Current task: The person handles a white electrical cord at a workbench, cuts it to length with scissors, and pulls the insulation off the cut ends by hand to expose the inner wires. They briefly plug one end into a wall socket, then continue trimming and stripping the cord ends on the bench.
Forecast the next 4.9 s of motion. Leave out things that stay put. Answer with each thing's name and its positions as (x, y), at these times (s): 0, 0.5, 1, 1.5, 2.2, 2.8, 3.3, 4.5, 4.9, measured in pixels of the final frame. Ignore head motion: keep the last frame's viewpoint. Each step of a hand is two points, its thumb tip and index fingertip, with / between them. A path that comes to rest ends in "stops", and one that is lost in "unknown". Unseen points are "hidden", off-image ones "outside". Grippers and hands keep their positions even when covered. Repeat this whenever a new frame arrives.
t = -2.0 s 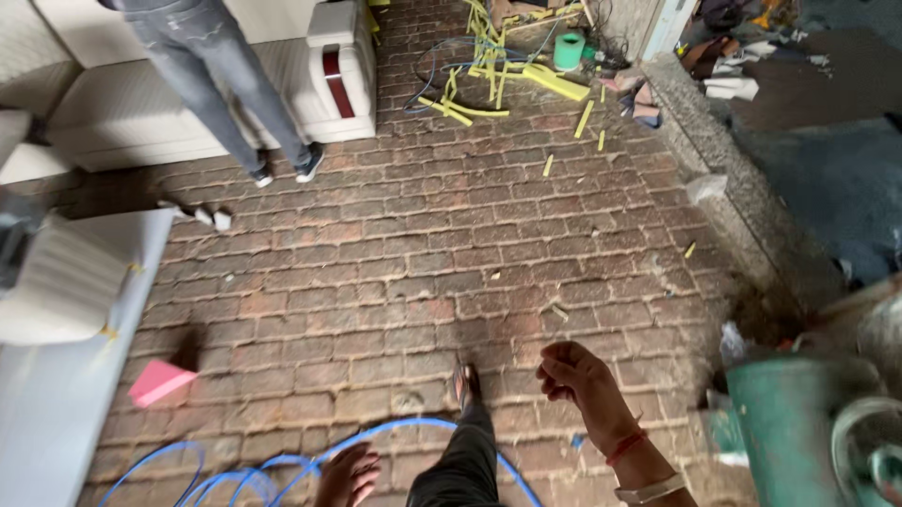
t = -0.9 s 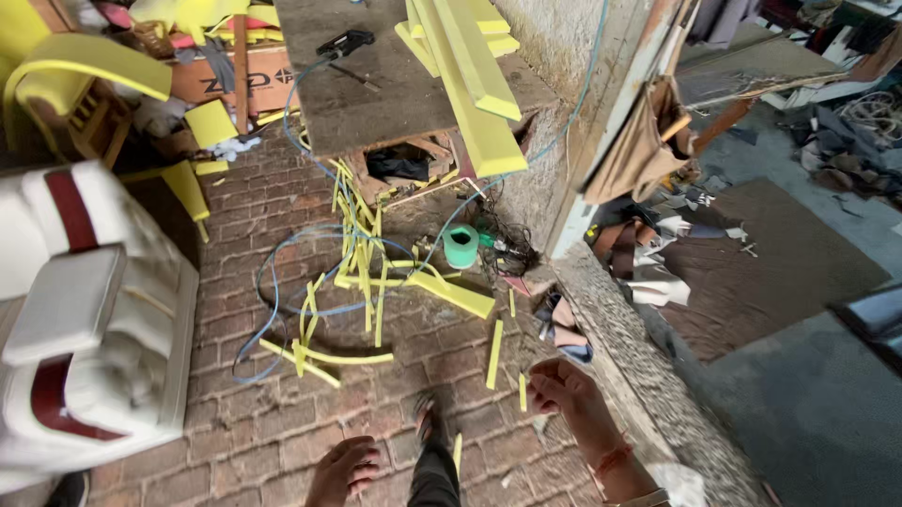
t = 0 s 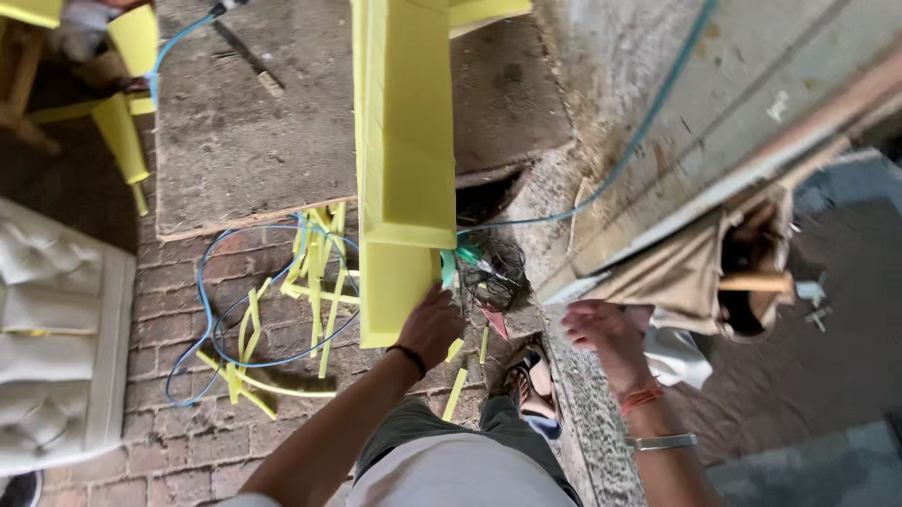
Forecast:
tan cloth tool bag: (705, 268) (698, 272) (692, 277) (669, 281) (665, 277) (658, 290) (673, 292) (674, 295) (681, 295)
left hand: (447, 329)/(451, 330) (436, 331)/(437, 330) (582, 320)/(584, 305) (594, 300)/(576, 300) (593, 315)/(567, 323) (599, 338)/(581, 346) (605, 341)/(584, 336) (606, 349)/(590, 337) (614, 357)/(593, 341)

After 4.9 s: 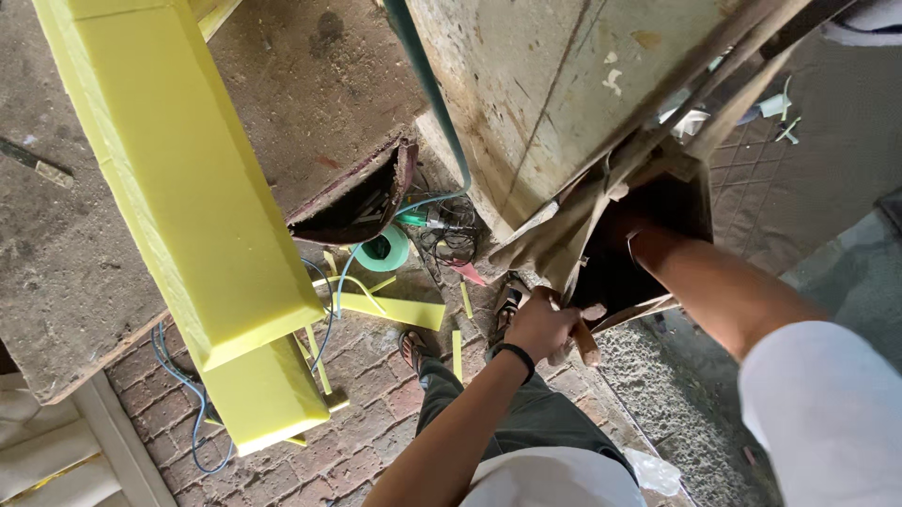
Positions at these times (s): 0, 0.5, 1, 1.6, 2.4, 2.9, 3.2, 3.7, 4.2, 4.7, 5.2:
large brass-handled scissors: hidden (675, 269) outside outside outside outside outside outside outside outside outside
tan cloth tool bag: (617, 237) (611, 215) (640, 255) hidden hidden hidden hidden hidden hidden hidden hidden
left hand: (575, 313)/(552, 296) (576, 291)/(549, 259) outside outside outside outside outside outside outside outside outside
right hand: (594, 236)/(600, 239) (739, 294)/(736, 312) outside outside outside outside outside outside outside outside outside

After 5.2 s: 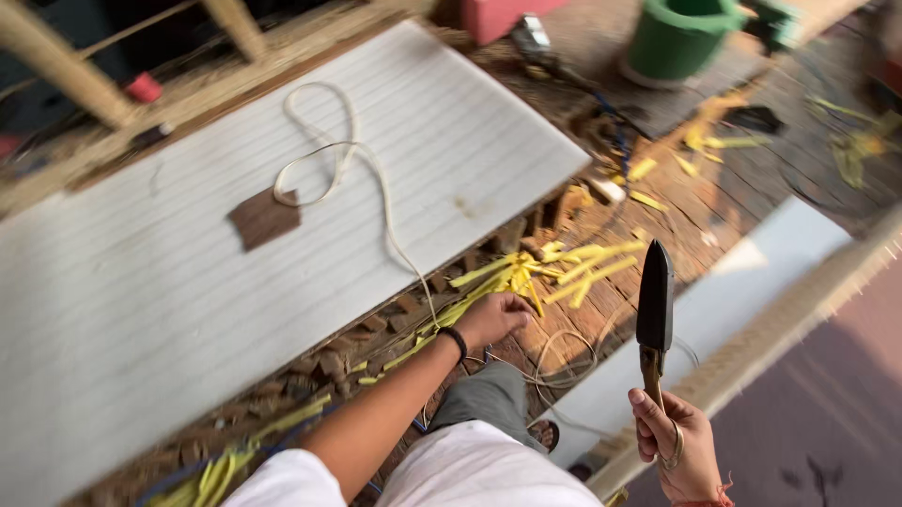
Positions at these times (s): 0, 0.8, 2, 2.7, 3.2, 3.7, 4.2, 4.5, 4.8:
large brass-handled scissors: (653, 352) (565, 222) (510, 115) (508, 98) (496, 85) (492, 96) (487, 83) (487, 92) (495, 84)
white electrical cord: (350, 149) (338, 169) (437, 113) (434, 105) (432, 101) (423, 101) (424, 114) (421, 114) (416, 117)
left hand: (527, 316)/(527, 316) (355, 171)/(352, 165) (491, 90)/(492, 102) (489, 58)/(491, 76) (468, 61)/(479, 69) (450, 66)/(451, 58) (467, 74)/(457, 76) (462, 77)/(456, 81) (447, 80)/(441, 85)
right hand: (638, 396)/(642, 421) (582, 249)/(593, 258) (538, 142)/(538, 149) (530, 123)/(531, 139) (522, 102)/(527, 126) (524, 116)/(524, 131) (513, 113)/(507, 121) (509, 115)/(521, 131) (514, 110)/(524, 127)

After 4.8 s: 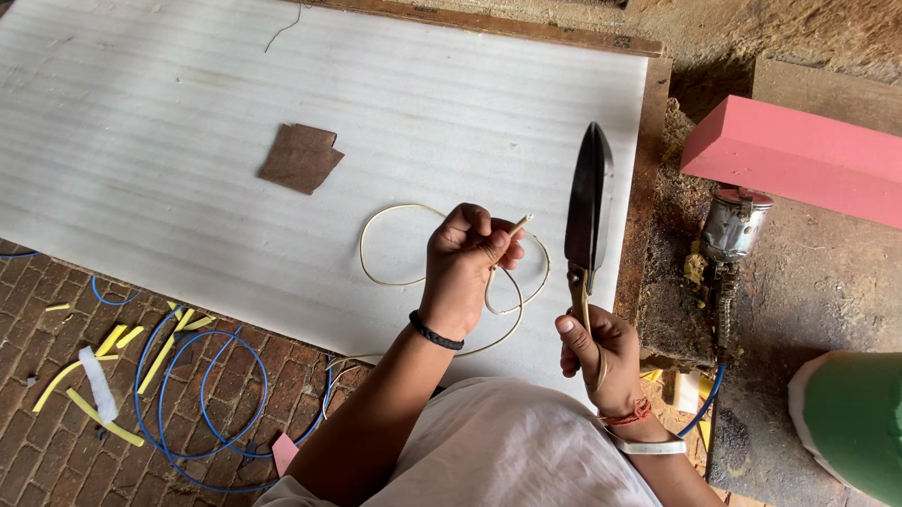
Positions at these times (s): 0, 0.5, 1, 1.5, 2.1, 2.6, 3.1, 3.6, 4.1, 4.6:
large brass-handled scissors: (582, 265) (554, 277) (558, 276) (567, 267) (559, 286) (558, 282) (561, 280) (555, 281) (552, 279) (565, 265)
white electrical cord: (444, 230) (433, 224) (446, 227) (438, 218) (433, 215) (445, 229) (448, 241) stops
left hand: (505, 231)/(487, 232) (501, 226)/(477, 226) (529, 243)/(508, 245) (516, 226)/(493, 234) (503, 226)/(479, 235) (539, 255)/(516, 257) (544, 251)/(532, 249) (534, 246)/(528, 252) (565, 286)/(521, 272) (549, 258)/(529, 264)
right hand: (561, 318)/(561, 337) (545, 353)/(544, 341) (537, 343)/(543, 341) (549, 327)/(555, 341) (534, 361)/(543, 337) (525, 362)/(538, 333) (537, 346)/(549, 335) (538, 350)/(546, 337) (540, 348)/(545, 338) (546, 327)/(552, 327)

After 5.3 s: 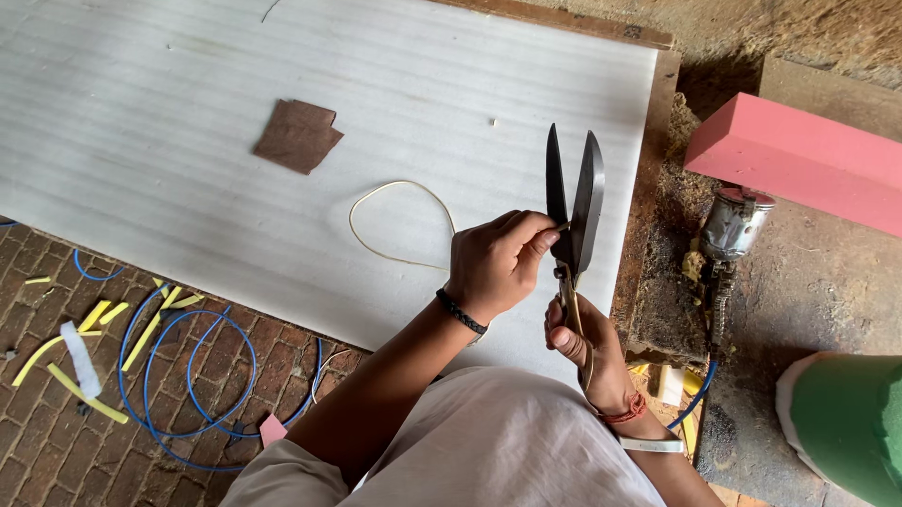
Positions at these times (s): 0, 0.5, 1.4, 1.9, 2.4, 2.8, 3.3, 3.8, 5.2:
large brass-handled scissors: (568, 265) (566, 277) (588, 277) (590, 260) (600, 255) (578, 260) (571, 266) (571, 272) (632, 253)
white electrical cord: (452, 228) (451, 231) (458, 250) stops
left hand: (555, 228)/(549, 230) (556, 238)/(548, 243) (609, 290)/(571, 264) (597, 269)/(562, 264) (603, 262)/(567, 256) (561, 236)/(552, 240) (559, 243)/(544, 250) (570, 251)/(551, 252) (577, 290)/(542, 285)
right hand: (550, 334)/(549, 322) (550, 343)/(551, 330) (570, 338)/(557, 317) (562, 307)/(557, 307) (579, 301)/(564, 304) (549, 331)/(560, 321) (551, 330)/(561, 320) (564, 327)/(558, 314) (653, 268)/(620, 287)

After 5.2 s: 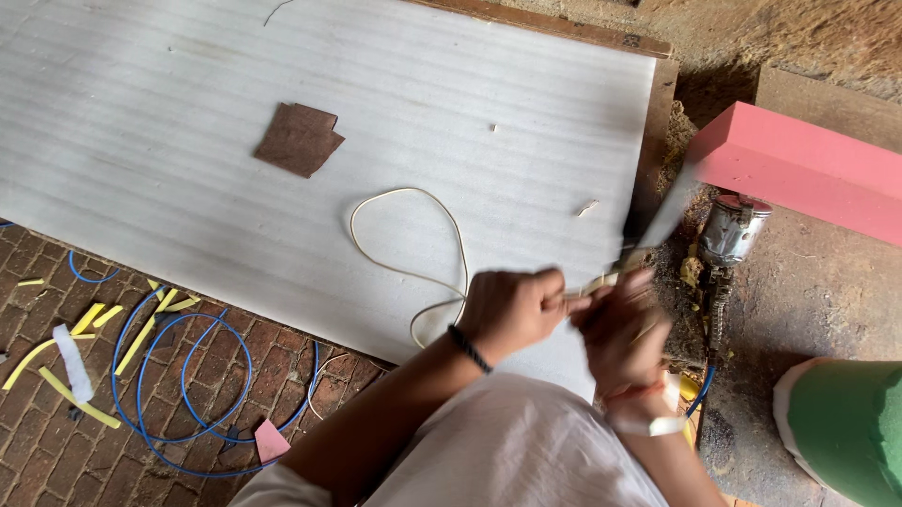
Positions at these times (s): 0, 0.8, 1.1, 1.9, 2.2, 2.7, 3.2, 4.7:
large brass-handled scissors: (637, 256) (566, 258) (564, 261) (593, 256) (562, 265) (552, 266) stops
white electrical cord: (461, 249) (452, 221) (458, 233) (449, 217) (450, 216) (465, 221) (484, 239) (480, 223)
left hand: (579, 294)/(545, 289) (528, 221)/(520, 225) (560, 240)/(540, 242) (506, 221)/(512, 241) (516, 241)/(527, 247) (531, 253)/(547, 264) (560, 287)/(551, 272) (553, 263)/(552, 260)
right hand: (654, 273)/(621, 292) (538, 313)/(563, 316) (558, 307)/(551, 317) (576, 287)/(579, 306) (545, 297)/(564, 319) (559, 285)/(560, 271) (618, 236)/(598, 252) (560, 290)/(574, 282)

